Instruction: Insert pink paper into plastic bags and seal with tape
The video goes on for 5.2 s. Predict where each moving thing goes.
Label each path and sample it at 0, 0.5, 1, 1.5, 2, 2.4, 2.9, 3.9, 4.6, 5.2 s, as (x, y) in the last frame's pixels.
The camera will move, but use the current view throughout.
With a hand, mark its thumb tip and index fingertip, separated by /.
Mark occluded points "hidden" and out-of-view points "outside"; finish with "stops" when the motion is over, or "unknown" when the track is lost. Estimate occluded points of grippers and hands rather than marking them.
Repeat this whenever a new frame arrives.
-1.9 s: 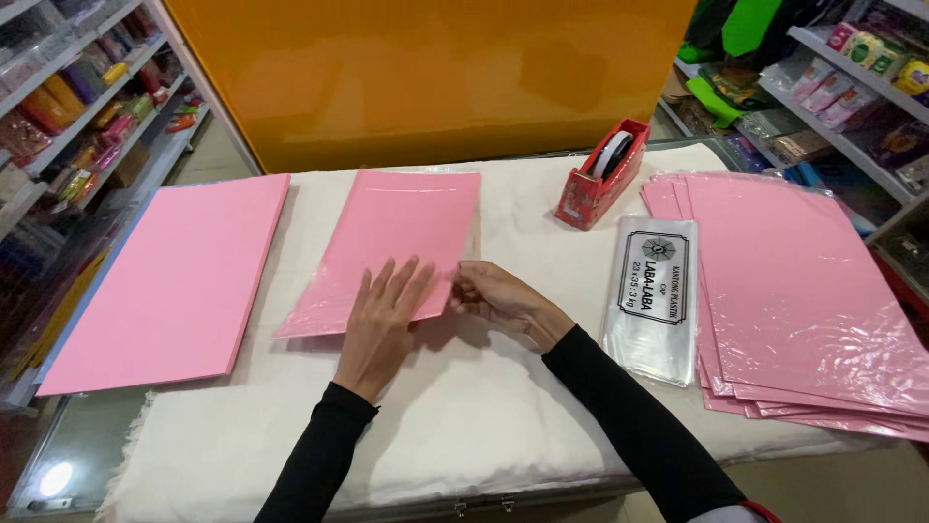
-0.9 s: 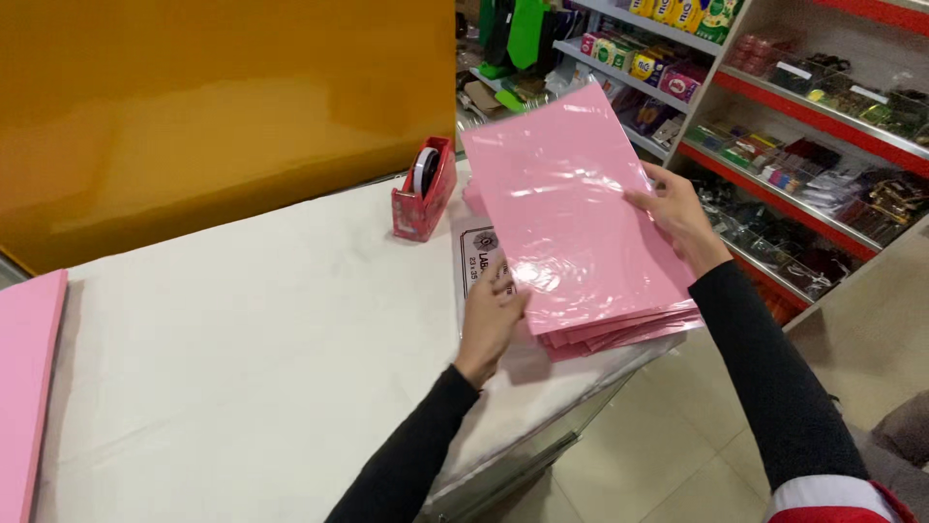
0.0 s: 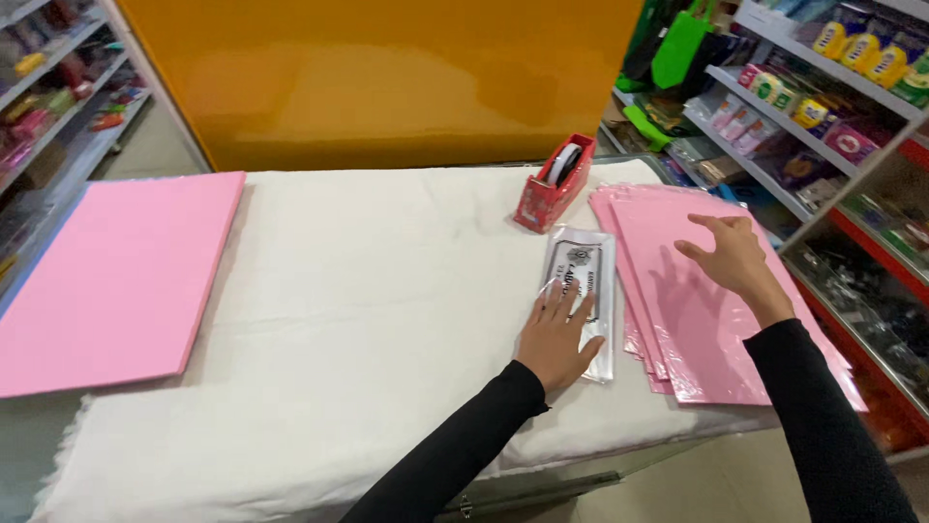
labelled pack of plastic bags: (578, 298) (600, 304) stops
pink paper sheet: (119, 279) (119, 279) (143, 277) (240, 289) (413, 272) (406, 283) (406, 283) hidden hidden hidden
pink paper sheet: hidden hidden hidden outside outside outside (14, 341) (390, 293) (395, 282) (392, 282)
left hand: (601, 338)/(591, 294) (262, 287)/(198, 259) (226, 314)/(207, 306) (327, 283)/(337, 288) (390, 285)/(370, 286) (240, 309)/(200, 300) (191, 297)/(193, 302) (389, 282)/(362, 280) (231, 302)/(196, 296) (231, 294)/(221, 289)
right hand: (678, 244)/(691, 217) (398, 289)/(384, 276) (389, 299)/(379, 294) (391, 269)/(384, 257) (458, 264)/(462, 247) (460, 273)/(474, 236) (461, 272)/(471, 236) (463, 277)/(481, 238) (475, 273)/(487, 242) (470, 271)/(488, 234)

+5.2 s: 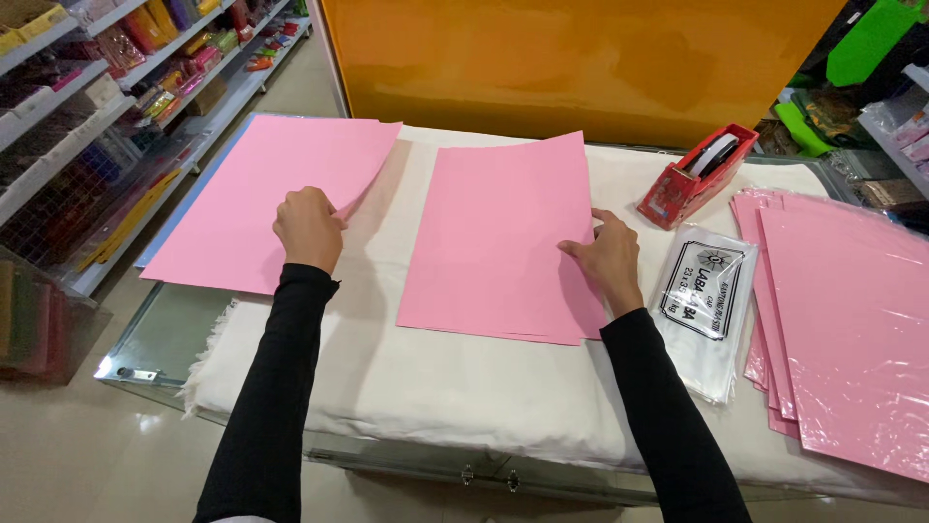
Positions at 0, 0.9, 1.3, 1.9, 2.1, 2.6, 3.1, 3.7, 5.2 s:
pink paper sheet: (276, 203) (530, 239) (532, 239) (532, 238) (531, 240) (553, 242) hidden hidden hidden
pink paper sheets: hidden (271, 198) (271, 198) (280, 198) (280, 201) (414, 216) (497, 231) (493, 213) (497, 223)
left hand: (336, 226)/(328, 219) (465, 245)/(437, 225) (333, 241)/(308, 227) (334, 232)/(328, 231) (321, 217)/(319, 214) (469, 217)/(481, 217) (549, 260)/(561, 254) (466, 237)/(512, 193) (461, 250)/(472, 225)
right hand: (566, 246)/(592, 211) (590, 244)/(614, 210) (583, 249)/(609, 216) (582, 249)/(607, 216) (584, 249)/(608, 216) (585, 245)/(610, 212) (566, 205)/(567, 242) (588, 225)/(628, 200) (591, 224)/(601, 195)

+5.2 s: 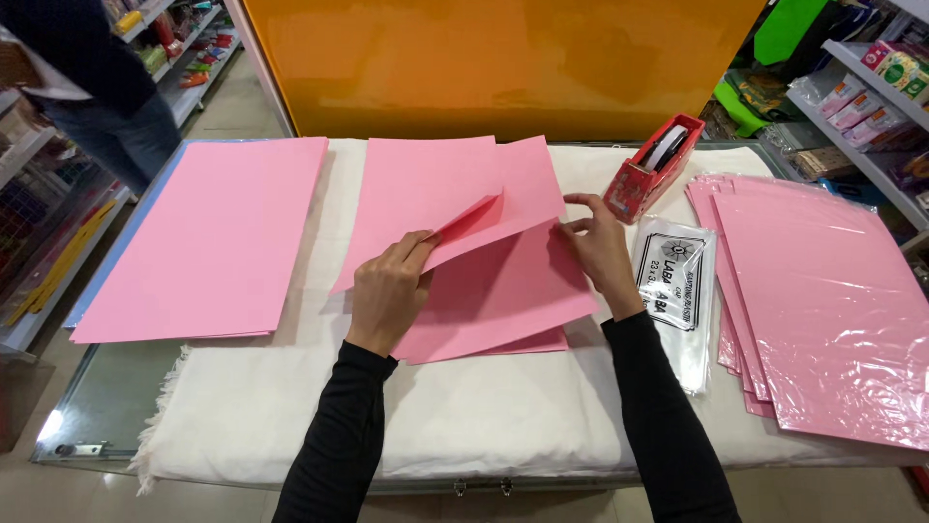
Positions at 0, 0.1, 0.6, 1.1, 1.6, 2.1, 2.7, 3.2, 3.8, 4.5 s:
pink paper sheets: (462, 240) (463, 236) (467, 234) (461, 236) (465, 245) (474, 226) (424, 128) (470, 200) (487, 163) (449, 209)
left hand: (427, 269)/(436, 243) (444, 278)/(442, 251) (447, 289)/(448, 273) (425, 253)/(424, 248) (425, 299)/(445, 279) (403, 238)/(356, 210) (399, 190)/(385, 180) (338, 179)/(305, 154) (352, 193)/(354, 171) (341, 235)/(331, 219)
right hand: (556, 229)/(562, 199) (553, 235)/(559, 193) (570, 203)/(573, 197) (528, 243)/(544, 217) (578, 202)/(554, 219) (517, 245)/(533, 191) (541, 201)/(566, 175) (585, 195)/(616, 156) (588, 198)/(608, 164) (576, 248)/(582, 222)

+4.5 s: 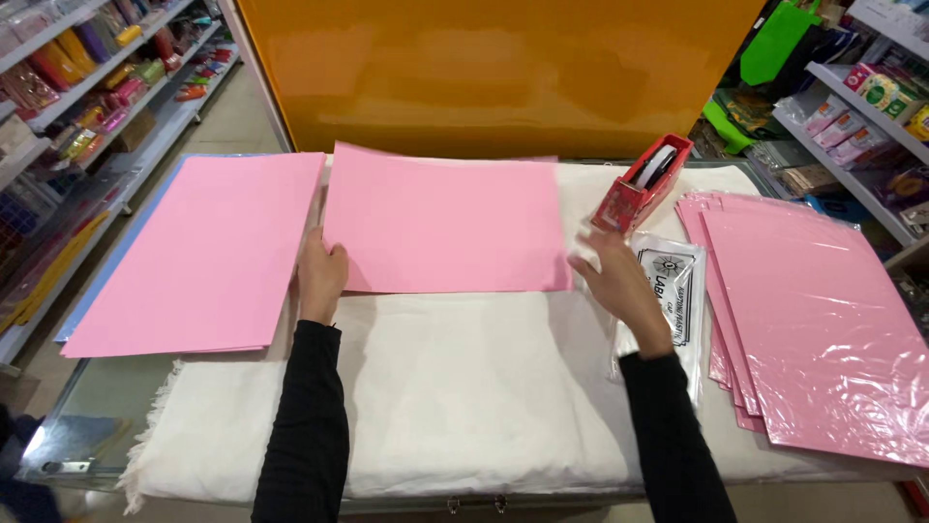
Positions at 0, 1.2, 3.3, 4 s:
clear plastic bag: hidden hidden (686, 287) (420, 239)
left hand: (338, 247)/(329, 231) (627, 348)/(617, 349) (557, 253)/(595, 275) (342, 196)/(356, 208)
right hand: (570, 262)/(575, 237) (632, 376)/(631, 354) (807, 215)/(867, 96) (535, 247)/(520, 244)

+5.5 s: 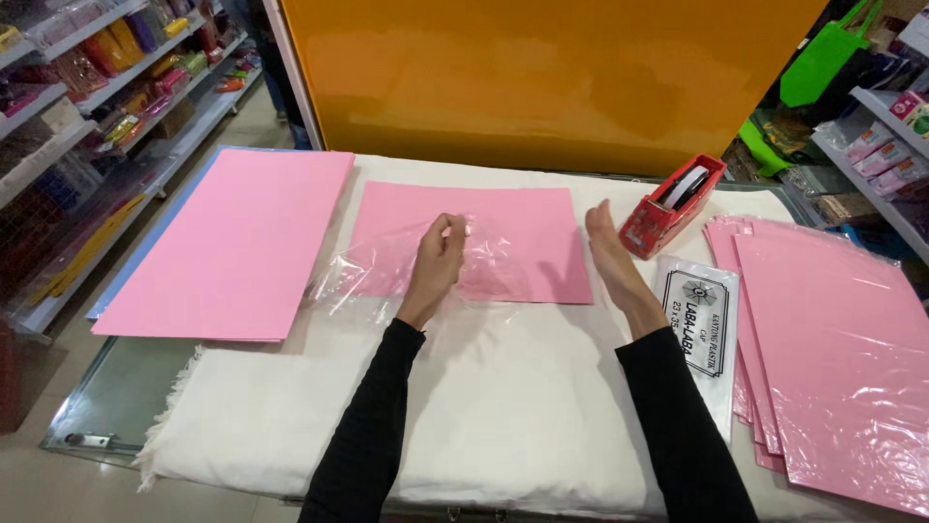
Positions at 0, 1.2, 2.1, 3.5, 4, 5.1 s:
pink paper sheets: (469, 241) (469, 241) (469, 241) (495, 202) (547, 199) (568, 275)
clear plastic bag: (418, 269) (427, 258) (590, 294) (372, 188) (369, 178) (391, 174)
left hand: (459, 221)/(466, 235) (435, 251)/(458, 232) (594, 390)/(657, 390) (358, 231)/(329, 185) (337, 224)/(334, 173) (396, 268)/(459, 224)
right hand: (592, 206)/(605, 202) (529, 292)/(499, 259) (589, 223)/(538, 210) (587, 232)/(595, 207) (612, 247)/(622, 223) (661, 297)/(657, 283)

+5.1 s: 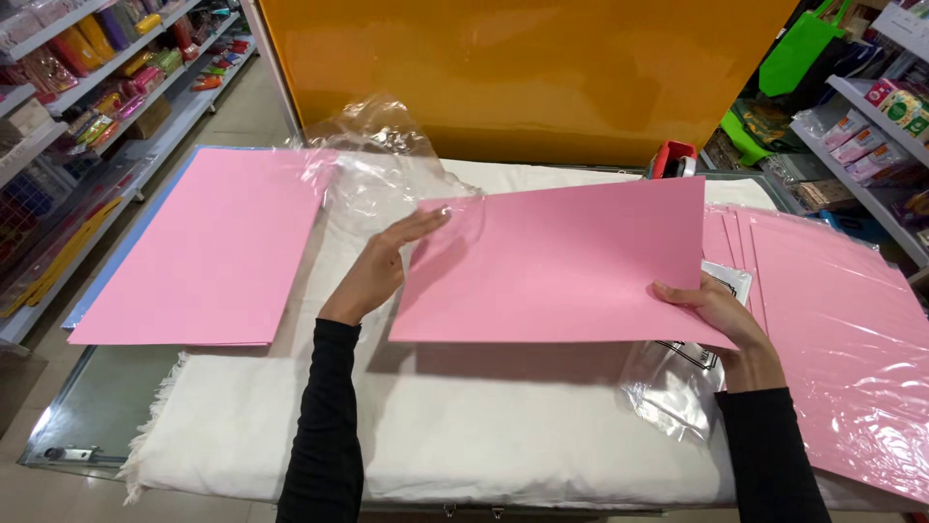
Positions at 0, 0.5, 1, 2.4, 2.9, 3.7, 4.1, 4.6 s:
pink paper sheets: (559, 266) (555, 236) (546, 232) (509, 269) (526, 230) (522, 215) (520, 221) (494, 265)
clear plastic bag: (377, 167) (367, 164) (367, 164) (313, 160) (382, 119) (425, 148) (403, 163) (388, 223)
left hand: (385, 263)/(448, 217) (381, 244)/(391, 238) (378, 256)/(392, 243) (437, 153)/(447, 162) (440, 135)/(425, 131) (408, 218)/(401, 230) (393, 177)/(348, 157) (470, 159)/(472, 160)
right hand: (651, 285)/(647, 272) (639, 275)/(644, 262) (640, 285)/(638, 272) (602, 300)/(600, 291) (606, 286)/(608, 256) (589, 284)/(598, 269) (596, 280)/(603, 261) (575, 301)/(577, 265)

